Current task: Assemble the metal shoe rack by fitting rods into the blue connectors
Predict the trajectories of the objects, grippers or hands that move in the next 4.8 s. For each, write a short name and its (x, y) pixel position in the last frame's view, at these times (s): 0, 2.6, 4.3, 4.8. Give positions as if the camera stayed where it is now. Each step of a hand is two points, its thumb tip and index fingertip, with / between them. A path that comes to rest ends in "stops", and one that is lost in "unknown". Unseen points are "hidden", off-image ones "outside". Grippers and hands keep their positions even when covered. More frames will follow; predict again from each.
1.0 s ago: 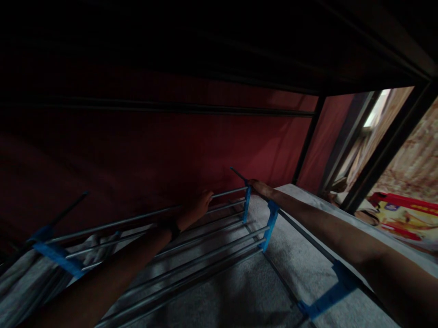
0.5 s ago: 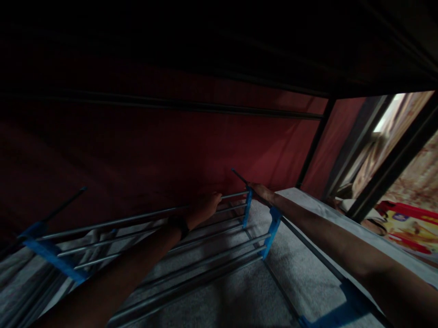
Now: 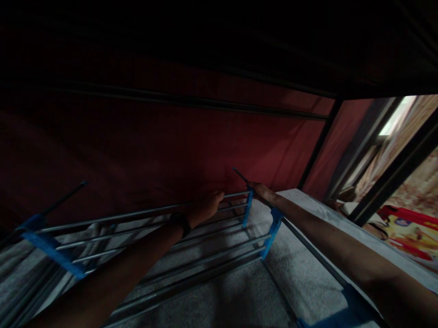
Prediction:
metal shoe rack with blue connectors: (195, 272) (175, 300) (171, 327) outside
left hand: (220, 200)/(224, 201) (40, 229)/(48, 240) (28, 231)/(43, 237) unknown
right hand: (248, 184)/(243, 188) (250, 187)/(251, 193) (255, 183)/(252, 194) unknown

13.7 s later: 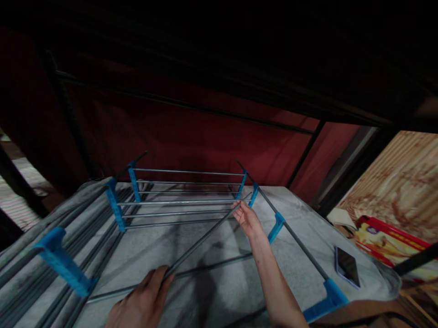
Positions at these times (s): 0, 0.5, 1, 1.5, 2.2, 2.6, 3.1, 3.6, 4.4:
thin metal rod: (183, 258) (183, 236) (177, 223) (174, 204) (185, 193) (184, 193) (182, 198) (189, 198) (183, 192)
left hand: (163, 277)/(169, 269) (171, 245)/(172, 245) (169, 227)/(169, 227) (161, 208)/(169, 206) (168, 199)/(173, 194) (169, 197)/(173, 194) (178, 201)/(187, 198) (198, 196)/(195, 199) (199, 190)/(194, 195)
right hand: (239, 202)/(239, 202) (240, 196)/(242, 197) (239, 194)/(241, 195) (239, 193)/(240, 194) (233, 198)/(233, 197) (213, 190)/(210, 189) (240, 197)/(240, 193) unknown

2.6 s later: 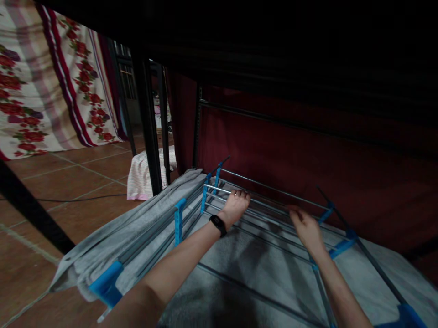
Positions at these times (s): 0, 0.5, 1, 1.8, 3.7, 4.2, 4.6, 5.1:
metal shoe rack with blue connectors: (250, 251) (250, 251) (250, 251) (257, 244) (249, 244) (248, 239) stops
left hand: (245, 201)/(248, 198) (251, 207)/(258, 207) (270, 210)/(264, 211) (273, 205)/(265, 208) unknown
right hand: (292, 212)/(286, 209) (325, 236)/(324, 229) unknown

